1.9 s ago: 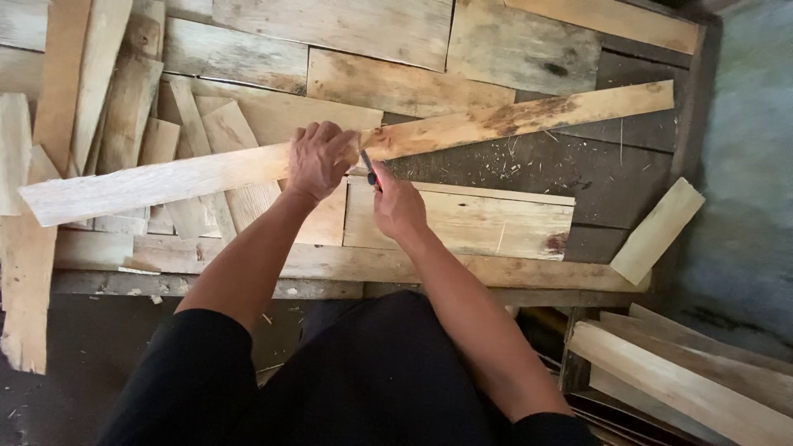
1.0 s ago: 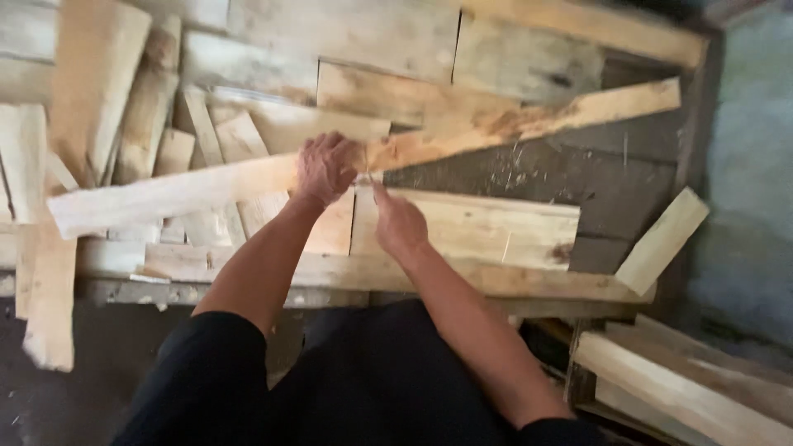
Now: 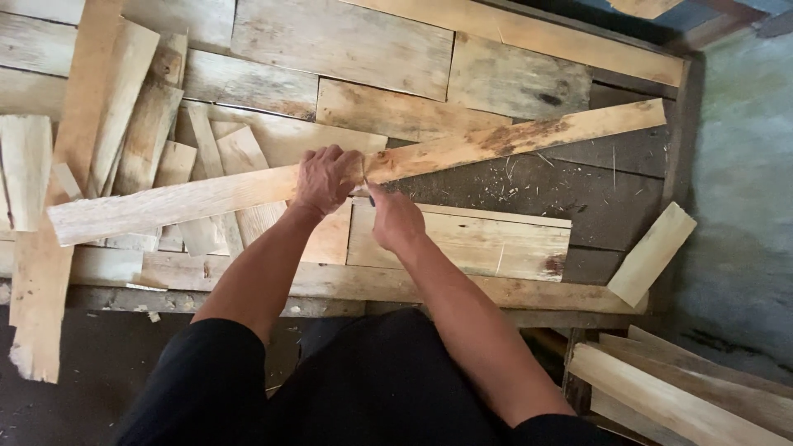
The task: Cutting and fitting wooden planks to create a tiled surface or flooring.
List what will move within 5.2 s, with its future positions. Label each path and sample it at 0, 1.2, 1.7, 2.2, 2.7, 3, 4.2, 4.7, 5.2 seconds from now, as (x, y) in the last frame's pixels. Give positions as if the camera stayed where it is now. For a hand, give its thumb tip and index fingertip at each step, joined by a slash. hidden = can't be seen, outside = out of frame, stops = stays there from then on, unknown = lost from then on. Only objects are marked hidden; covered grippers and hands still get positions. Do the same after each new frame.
long pale veneer strip with dark knots: (375, 166) (380, 173) (413, 194) (480, 250) (665, 212) outside hidden hidden hidden
red utility knife: (370, 197) (407, 239) (431, 259) stops
orange veneer strip: hidden hidden hidden hidden hidden hidden hidden outside (707, 315)
left hand: (354, 184)/(360, 155) (366, 175)/(371, 166) (377, 198)/(363, 193) unknown
right hand: (386, 218)/(370, 182) (412, 248)/(424, 232) (510, 230)/(571, 211) (569, 298)/(594, 277) (661, 363)/(735, 376) (709, 395)/(756, 415) outside outside (685, 348)/(671, 322)

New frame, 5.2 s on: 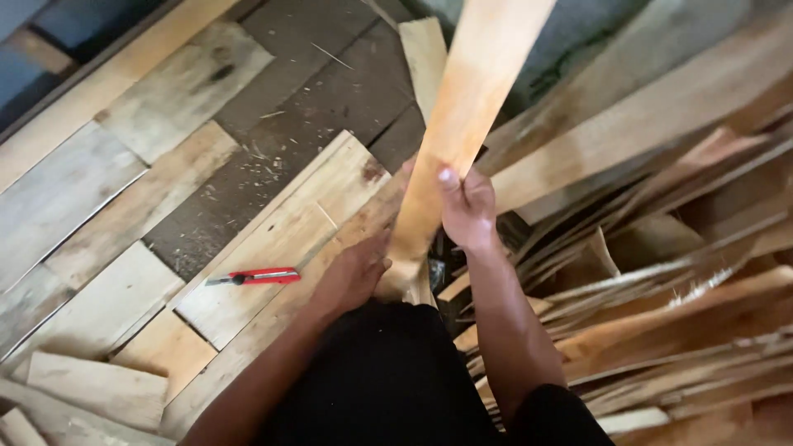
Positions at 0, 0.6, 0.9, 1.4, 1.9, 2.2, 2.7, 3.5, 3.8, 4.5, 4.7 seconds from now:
red utility knife: (256, 276) (256, 276) (256, 276) (256, 276) (256, 276) (256, 276) (256, 278) (255, 279) (244, 261) (33, 175) (43, 174)
orange veneer strip: (465, 111) (363, 108) (345, 109) (304, 129) (246, 138) (87, 215) (147, 364) (174, 344) (179, 336) (190, 325) (194, 326)
left hand: (386, 262)/(385, 234) (335, 288)/(330, 270) (299, 301)/(302, 299) (223, 355)/(224, 350) (193, 378)/(195, 370) (233, 373)/(219, 364) (175, 402)/(97, 383) (204, 353)/(163, 364) (212, 343)/(171, 357) (222, 331)/(188, 349) (226, 330)/(191, 347)
right hand: (445, 172)/(427, 157) (364, 134)/(359, 108) (357, 117)/(357, 111) (327, 113)/(321, 109) (277, 131)/(272, 120) (93, 202)/(63, 166) (117, 379)/(110, 361) (255, 288)/(244, 268) (251, 266)/(247, 254) (43, 185)/(7, 170) (61, 188)/(22, 171)

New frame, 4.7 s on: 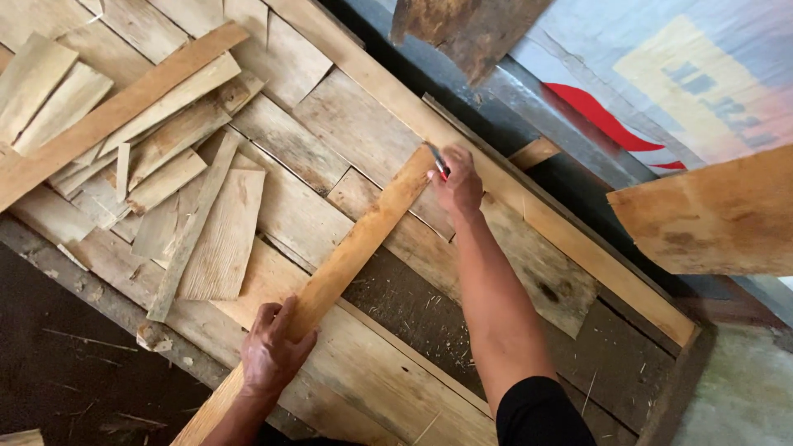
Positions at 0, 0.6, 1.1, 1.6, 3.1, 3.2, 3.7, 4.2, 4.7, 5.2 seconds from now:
red utility knife: (442, 166) (428, 172) (434, 165) (420, 202) (287, 353) (287, 352) (283, 347) (291, 349) (298, 354) (307, 363)
left hand: (315, 332)/(292, 297) (315, 339)/(286, 303) (283, 379)/(270, 361) (280, 378)/(269, 365) (272, 370)/(268, 357) (273, 372)/(270, 362) (282, 372)/(270, 363) stops
right hand: (429, 173)/(441, 150) (425, 181)/(429, 161) (429, 170)/(432, 155) (406, 180)/(416, 180) (301, 359)/(282, 338) (300, 360)/(280, 338) (296, 355)/(280, 337) (302, 353)/(295, 348) (299, 358)/(301, 349) (325, 362)/(300, 349)

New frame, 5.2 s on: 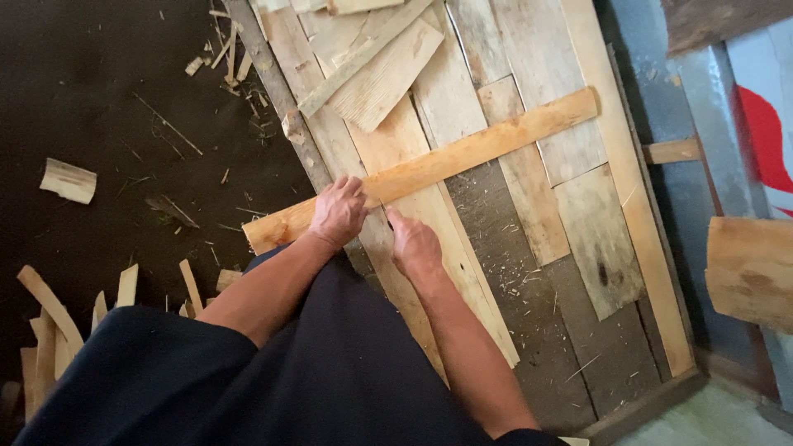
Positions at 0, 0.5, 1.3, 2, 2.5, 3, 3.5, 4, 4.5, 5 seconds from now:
red utility knife: (389, 221) (393, 236) (433, 258) (461, 241) (458, 228) (455, 221) (459, 220) (445, 236) (441, 242) (455, 223)
orange veneer strip: (425, 170) (421, 169) (436, 173) (485, 245) (487, 243) (482, 237) stops
left hand: (366, 210)/(361, 204) (367, 212)/(363, 204) (368, 201)/(369, 185) (435, 216)/(451, 209) (440, 212)/(456, 206) stops
right hand: (406, 229)/(391, 206) (401, 247)/(395, 223) (432, 269)/(446, 251) (453, 252)/(475, 235) (450, 237)/(470, 224) (450, 233)/(470, 217) (452, 235)/(461, 220) (440, 250)/(449, 230) (428, 258)/(444, 241) (446, 233)/(466, 217)

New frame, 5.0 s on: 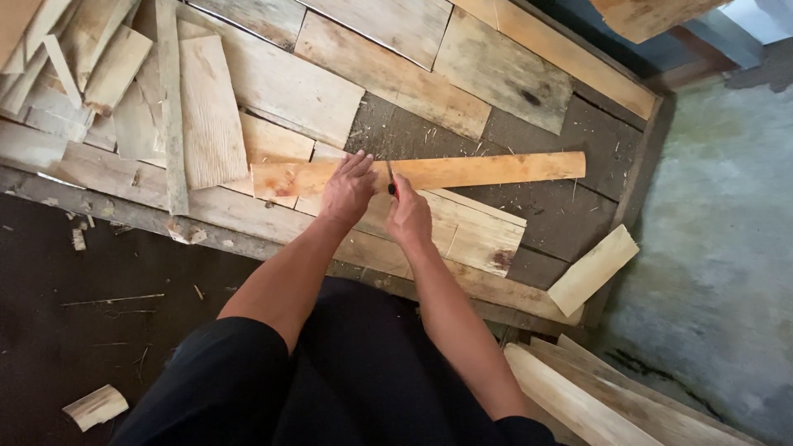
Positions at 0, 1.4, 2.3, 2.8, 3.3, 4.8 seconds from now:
red utility knife: (393, 187) (393, 212) (399, 200) (392, 186) (392, 181) (408, 219)
orange veneer strip: (419, 173) (422, 175) (424, 171) (426, 174) (427, 174) (446, 176)
right hand: (395, 201)/(395, 174) (403, 224)/(394, 196) (400, 215)/(399, 189) (396, 199)/(398, 173) (397, 190)/(395, 165) (419, 239)/(420, 231)

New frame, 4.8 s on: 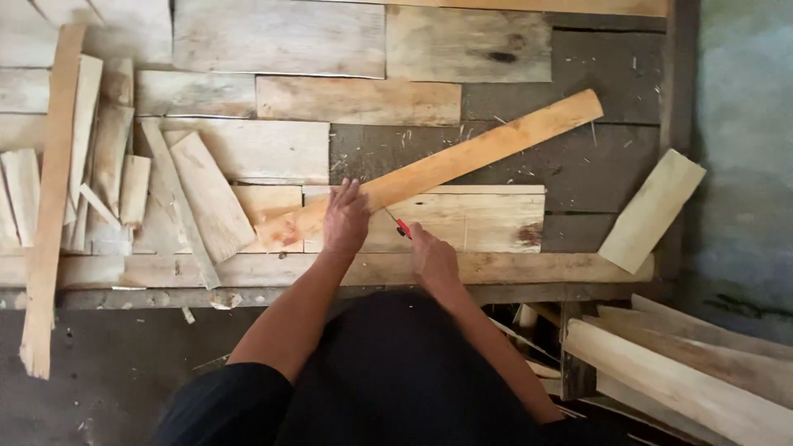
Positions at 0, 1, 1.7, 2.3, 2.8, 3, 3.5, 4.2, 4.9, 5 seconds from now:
red utility knife: (403, 228) (426, 255) stops
orange veneer strip: (430, 172) (443, 202) (559, 77) (503, 130) (442, 128) (438, 121) (456, 119) (536, 98) (644, 136) (644, 136)
short orange veneer offcut with reddish knot: hidden hidden (303, 260) (283, 188) stops
short pale rectangular veneer piece: (652, 211) (652, 211) (652, 211) (652, 211) (652, 211) (653, 209) (517, 176) (476, 185) stops
left hand: (366, 209)/(366, 196) (389, 218)/(389, 227) (392, 217)/(387, 213) (392, 194)/(399, 172) (434, 199)/(435, 190) (433, 194)/(433, 186) (450, 185)/(451, 175) (502, 197)/(501, 184) (432, 220)/(426, 214) (432, 223)/(426, 217)
right hand: (417, 244)/(416, 236) (451, 175)/(502, 177) (437, 183)/(440, 175) (477, 199)/(485, 177) (585, 213)/(630, 207) (603, 230)/(657, 233) (512, 227)/(543, 197) (535, 210)/(551, 184) (625, 198)/(651, 181) (627, 197)/(650, 182)

